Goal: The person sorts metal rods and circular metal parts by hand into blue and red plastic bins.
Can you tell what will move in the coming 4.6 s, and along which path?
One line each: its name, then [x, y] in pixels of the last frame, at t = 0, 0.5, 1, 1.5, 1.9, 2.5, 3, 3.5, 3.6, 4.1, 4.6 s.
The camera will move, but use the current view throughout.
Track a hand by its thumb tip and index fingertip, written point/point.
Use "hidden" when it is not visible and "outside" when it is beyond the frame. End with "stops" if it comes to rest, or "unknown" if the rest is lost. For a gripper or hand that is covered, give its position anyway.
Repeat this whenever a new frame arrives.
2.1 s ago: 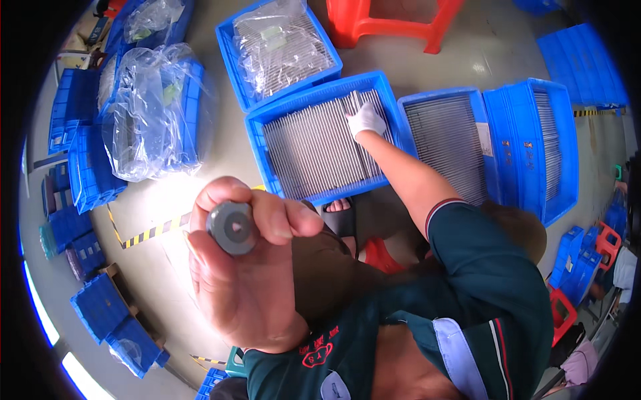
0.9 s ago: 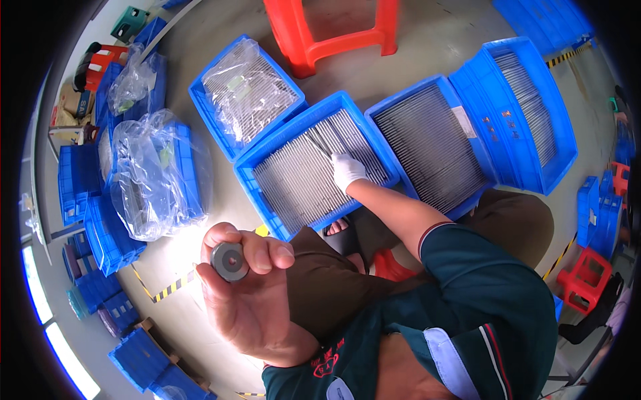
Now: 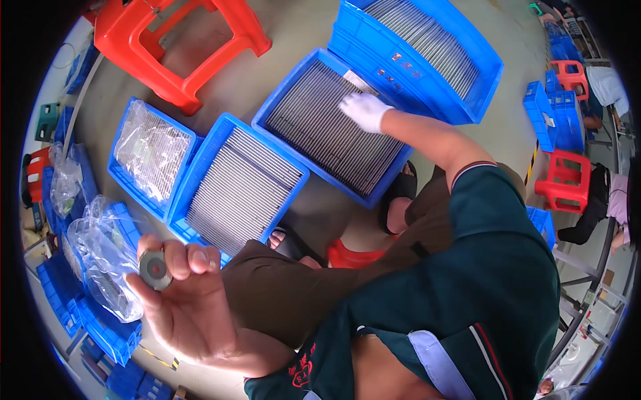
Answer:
round metal ring gauge: [155, 269] [191, 220] [187, 223] [170, 222] [188, 223] [183, 234] [194, 220] [192, 232] [193, 230] [168, 237] [201, 240]
bundle of steel rods: hidden [346, 137] [357, 143] [328, 86] [306, 120] [304, 145] [300, 170] [296, 187] [298, 187] [301, 191] [303, 217]
left hand: [124, 281]/[148, 245] [160, 228]/[186, 205] [157, 233]/[187, 205] [149, 225]/[167, 206] [160, 228]/[188, 201] [173, 234]/[172, 210] [197, 225]/[194, 200] [183, 231]/[192, 204] [186, 232]/[193, 206] [179, 237]/[173, 211] [206, 249]/[201, 220]
right hand: [350, 115]/[347, 112] [353, 115]/[354, 113] [376, 136]/[377, 129] [373, 113]/[379, 115] [370, 148]/[378, 138] [370, 155]/[386, 142] [368, 165]/[391, 151] [364, 188]/[364, 174] [364, 190]/[364, 176] [362, 189]/[362, 187] [359, 211]/[371, 219]

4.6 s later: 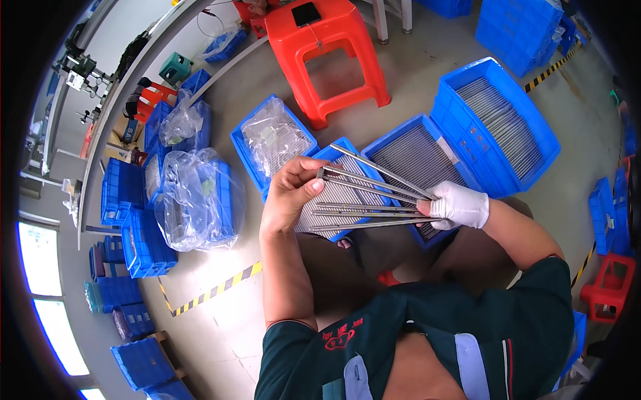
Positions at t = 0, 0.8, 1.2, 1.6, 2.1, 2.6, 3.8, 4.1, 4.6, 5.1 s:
round metal ring gauge: [320, 174] [326, 175] [323, 167] [324, 174] hidden hidden [311, 159] [312, 158] [312, 165] [328, 171]
bundle of steel rods: [381, 199] [381, 202] [380, 210] [377, 217] [383, 160] [381, 188] [399, 131] [392, 134] [387, 138] [383, 148]
left hand: [322, 177]/[325, 165] [330, 181]/[330, 163] [320, 167]/[326, 160] [324, 175]/[329, 163] [362, 177]/[372, 165] [386, 177]/[383, 173] [297, 150]/[315, 149] [292, 148]/[321, 148] [301, 156]/[321, 153] [328, 168]/[332, 157]
right hand: [415, 205]/[422, 220] [416, 207]/[424, 217] [414, 216]/[424, 219] [411, 222]/[422, 235] [404, 205]/[417, 215] [406, 197]/[397, 225] [430, 164]/[432, 170] [432, 170]/[438, 164] stops

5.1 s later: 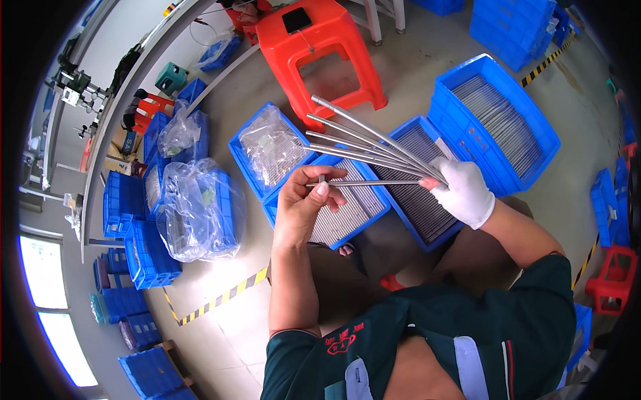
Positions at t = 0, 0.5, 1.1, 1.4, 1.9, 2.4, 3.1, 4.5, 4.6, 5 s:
round metal ring gauge: [322, 183] [299, 175] [319, 187] [304, 182] [328, 185] [305, 179] [303, 175] [286, 182] [299, 183] [321, 190]
bundle of steel rods: [379, 156] [378, 171] [376, 181] [377, 187] [379, 184] [376, 192] [375, 226] [370, 219] stops
left hand: [322, 180]/[326, 168] [293, 171]/[304, 166] [320, 191]/[322, 177] [300, 180]/[307, 172] [328, 187]/[328, 175] [300, 172]/[310, 168] [291, 167]/[306, 163] [290, 181]/[297, 173] [293, 179]/[302, 171] [321, 195]/[323, 182]
right hand: [426, 179]/[435, 171] [424, 190]/[425, 186] [422, 191]/[428, 193] [423, 190]/[434, 190] [421, 189]/[436, 188] [419, 197]/[431, 195] [419, 208]/[427, 228] [418, 213]/[421, 231] [416, 213]/[420, 231] [412, 216]/[420, 234]

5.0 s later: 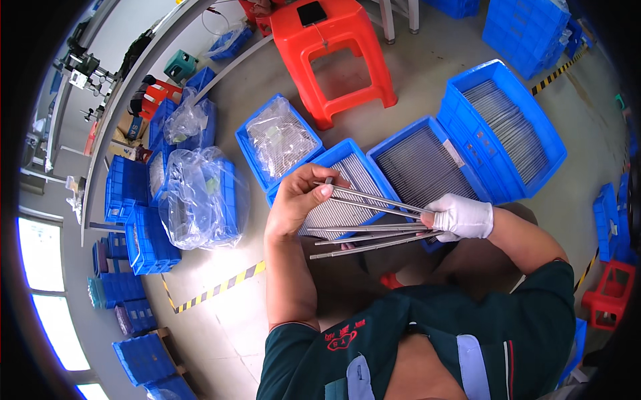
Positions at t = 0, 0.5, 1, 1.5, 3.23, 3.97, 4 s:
round metal ring gauge: [329, 184] [300, 160] [262, 166] [250, 207] [306, 172] [310, 176] [309, 177]
bundle of steel rods: [376, 220] [368, 211] [349, 162] [367, 185] hidden hidden hidden
left hand: [328, 188]/[331, 176] [285, 157]/[304, 153] [255, 158]/[265, 153] [221, 212]/[248, 190] [284, 166]/[310, 158] [288, 170]/[314, 162] [288, 172]/[313, 164]
right hand: [418, 215]/[425, 234] [405, 248]/[417, 240] [315, 149]/[338, 161] [349, 169]/[364, 165] [438, 170]/[438, 168] [444, 169]/[446, 170] [444, 172]/[445, 172]

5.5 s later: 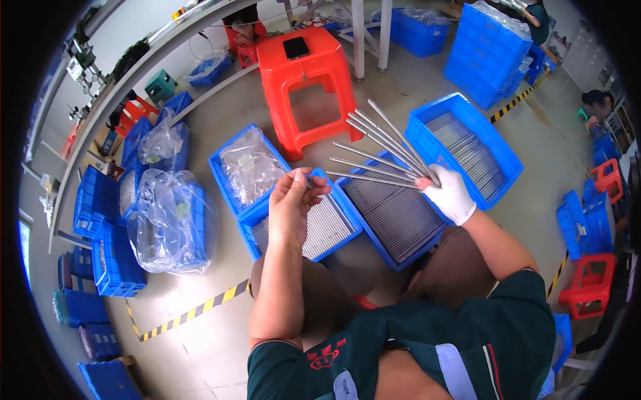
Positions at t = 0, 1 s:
bundle of steel rods: [393, 156] [379, 178]

